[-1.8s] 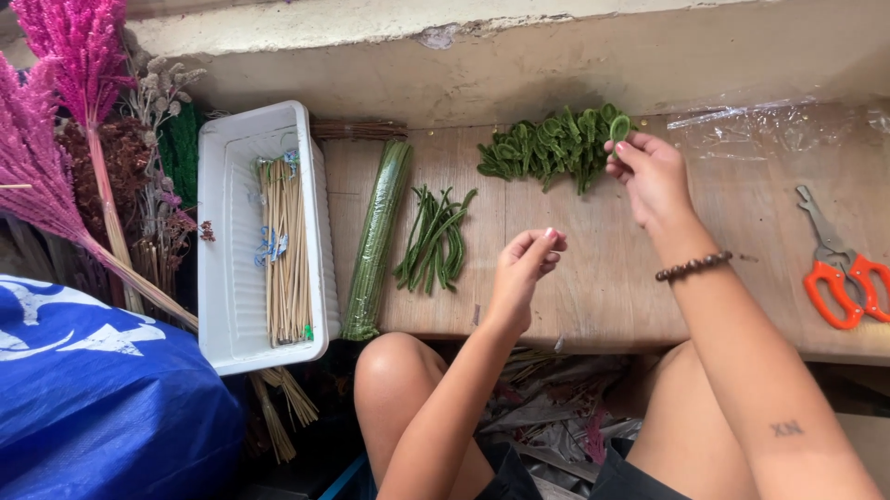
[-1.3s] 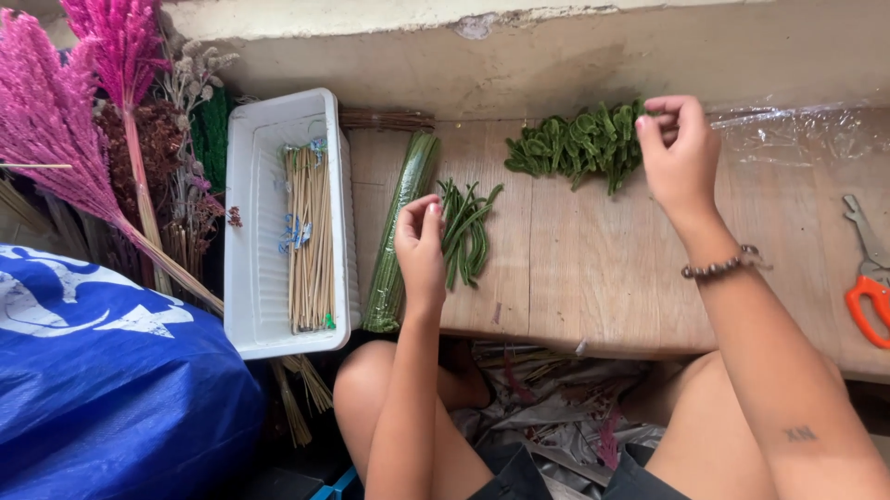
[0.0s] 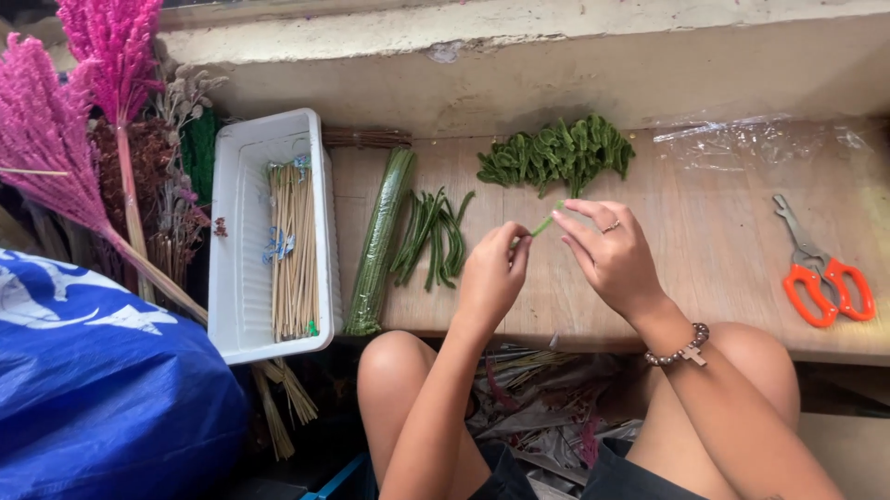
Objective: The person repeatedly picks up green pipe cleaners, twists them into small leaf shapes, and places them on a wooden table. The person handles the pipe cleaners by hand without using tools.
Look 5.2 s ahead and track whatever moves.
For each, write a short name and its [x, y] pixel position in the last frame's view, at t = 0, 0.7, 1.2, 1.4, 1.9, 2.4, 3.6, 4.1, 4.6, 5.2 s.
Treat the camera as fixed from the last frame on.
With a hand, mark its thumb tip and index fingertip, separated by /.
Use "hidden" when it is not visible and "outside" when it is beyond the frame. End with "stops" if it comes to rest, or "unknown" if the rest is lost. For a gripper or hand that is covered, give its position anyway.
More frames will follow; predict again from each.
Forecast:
green pipe cleaner: [540, 228] [590, 227] [600, 224] [596, 225] [586, 237] [588, 244] [612, 265] [590, 208] [583, 232] [584, 243]
left hand: [529, 241]/[528, 240] [582, 239]/[583, 235] [594, 233]/[596, 231] [589, 231]/[590, 230] [579, 238]/[582, 246] [576, 245]/[578, 251] [597, 241]/[591, 231] [580, 226]/[576, 231] [575, 226]/[572, 233] [577, 246]/[576, 242]
right hand: [564, 231]/[556, 214] [602, 219]/[598, 215] [611, 215]/[609, 210] [610, 219]/[608, 212] [600, 231]/[593, 228] [594, 242]/[595, 239] [598, 239]/[606, 230] [589, 236]/[596, 214] [594, 234]/[589, 230] [590, 245]/[592, 239]

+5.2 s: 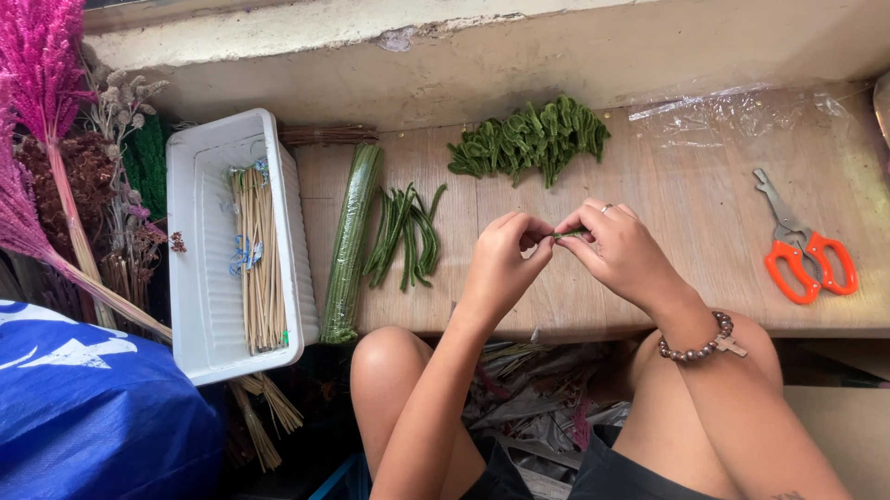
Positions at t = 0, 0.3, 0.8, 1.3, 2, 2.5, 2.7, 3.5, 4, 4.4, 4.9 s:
green pipe cleaner: [558, 236] [552, 228] [552, 225] [553, 225] [543, 221] [537, 216] [541, 220] [546, 230] [544, 224] [570, 242] [565, 231]
left hand: [551, 239]/[548, 236] [539, 235]/[535, 235] [548, 228]/[546, 226] [554, 234]/[549, 231] [550, 223]/[542, 219] [546, 221]/[540, 226] [546, 224]/[545, 226] [536, 235]/[537, 234] [536, 225]/[530, 227] [560, 240]/[566, 234] [560, 232]/[561, 222]
right hand: [564, 238]/[566, 231] [571, 228]/[570, 229] [562, 230]/[555, 227] [562, 226]/[561, 225] [555, 227]/[550, 216] [548, 228]/[549, 214] [555, 230]/[553, 216] [561, 228]/[556, 224] [557, 234]/[555, 235] [576, 228]/[571, 225] [571, 226]/[569, 221]

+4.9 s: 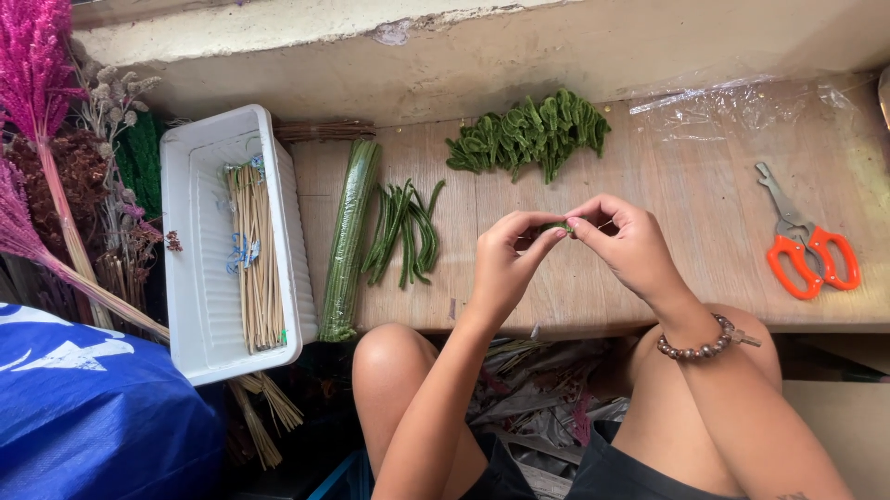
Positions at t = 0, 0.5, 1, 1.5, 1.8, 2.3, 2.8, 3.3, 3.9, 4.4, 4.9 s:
green pipe cleaner: [565, 228] [559, 229] [559, 238] [544, 200] [543, 194] [527, 188] [512, 193] [510, 187] [543, 141] [578, 123] hidden
left hand: [559, 229]/[560, 219] [548, 223]/[549, 226] [548, 233]/[545, 235] [545, 215]/[554, 211] [546, 210]/[553, 210] [533, 204]/[540, 205] [529, 200]/[537, 200] [520, 201]/[527, 199] [439, 200]/[451, 185] [355, 217]/[364, 203] [406, 246]/[406, 244]
right hand: [571, 222]/[568, 217] [568, 231]/[562, 232] [567, 230]/[561, 241] [546, 226]/[540, 239] [547, 225]/[543, 243] [543, 226]/[541, 236] [528, 229]/[526, 240] [532, 219]/[536, 224] [550, 171]/[558, 180] [589, 110]/[591, 108] [583, 200]/[578, 180]

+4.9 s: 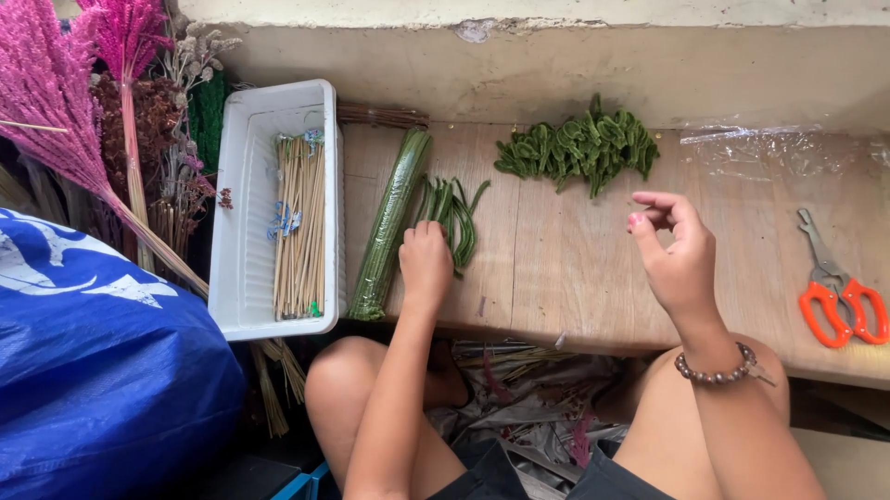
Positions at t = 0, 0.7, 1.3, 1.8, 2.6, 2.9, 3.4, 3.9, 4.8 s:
green pipe cleaner: hidden [491, 190] [575, 217] [591, 222] [584, 230] [585, 234] [588, 221] [592, 249] [608, 252]
left hand: [441, 241]/[441, 239] [472, 209]/[481, 207] [558, 225]/[571, 220] [581, 224]/[586, 228] [574, 222]/[576, 236] [574, 228]/[579, 238] [586, 229]/[589, 221] [595, 239]/[590, 226] [594, 246]/[584, 235]
right hand: [639, 217]/[636, 198] [591, 216]/[585, 204] [601, 212]/[597, 210] [602, 215]/[601, 209] [595, 228]/[598, 228] [595, 239]/[594, 232] [598, 218]/[600, 218] [599, 223]/[605, 218] [597, 225]/[601, 232]

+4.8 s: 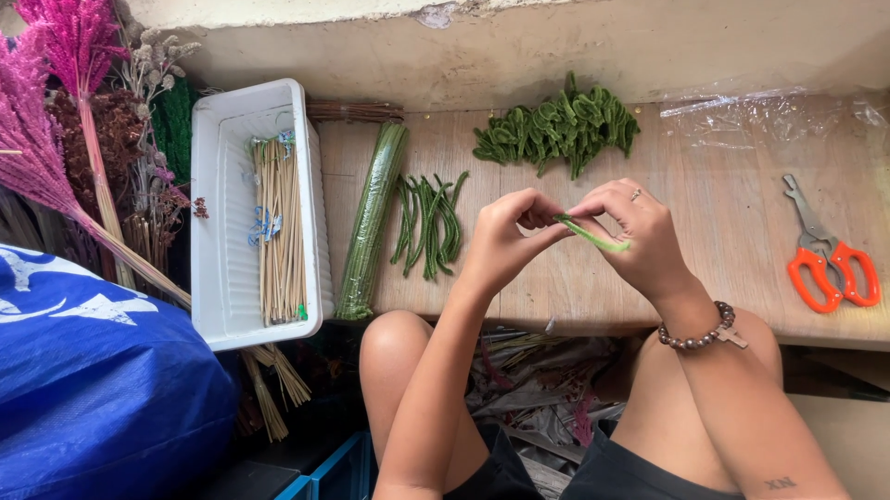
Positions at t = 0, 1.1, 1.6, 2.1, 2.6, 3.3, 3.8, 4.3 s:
green pipe cleaner: [584, 233] [563, 182] [563, 210] [571, 211] [578, 213] [568, 209] [569, 216] [569, 205]
left hand: [570, 229]/[560, 218] [554, 206]/[558, 217] [549, 202]/[546, 217] [566, 206]/[567, 207] [568, 212]/[573, 205] [547, 206]/[546, 214] [561, 218]/[560, 222] [558, 204]/[559, 204]
right hand: [571, 207]/[575, 214] [583, 199]/[567, 188] [571, 210]/[570, 211] [580, 208]/[590, 211] [584, 205]/[584, 218] [576, 207]/[583, 213] [574, 211]/[581, 214] [584, 209]/[575, 206]

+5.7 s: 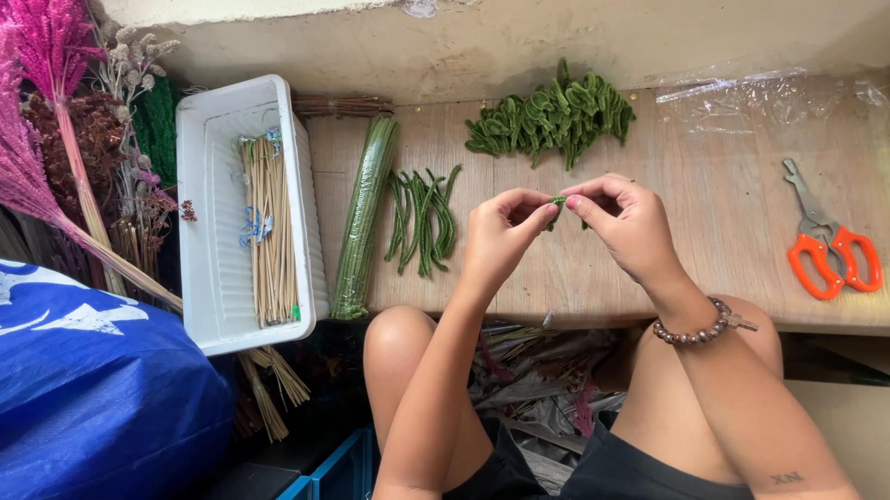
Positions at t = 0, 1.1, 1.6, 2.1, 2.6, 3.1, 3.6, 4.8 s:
green pipe cleaner: [558, 206] [554, 197] [558, 205] [560, 194] [570, 193] [583, 207] [573, 192] [550, 180]
left hand: [555, 210]/[556, 202] [554, 190]/[553, 192] [556, 209]/[553, 204] [549, 189]/[551, 187] [560, 192]/[559, 195] [569, 203]/[574, 204] [558, 191]/[559, 188] [562, 186]/[564, 200]
right hand: [567, 201]/[564, 193] [558, 201]/[559, 185] [564, 209]/[562, 206] [572, 202]/[570, 195] [581, 194]/[587, 201] [587, 190]/[590, 179] [583, 188]/[579, 181] [551, 206]/[554, 208]

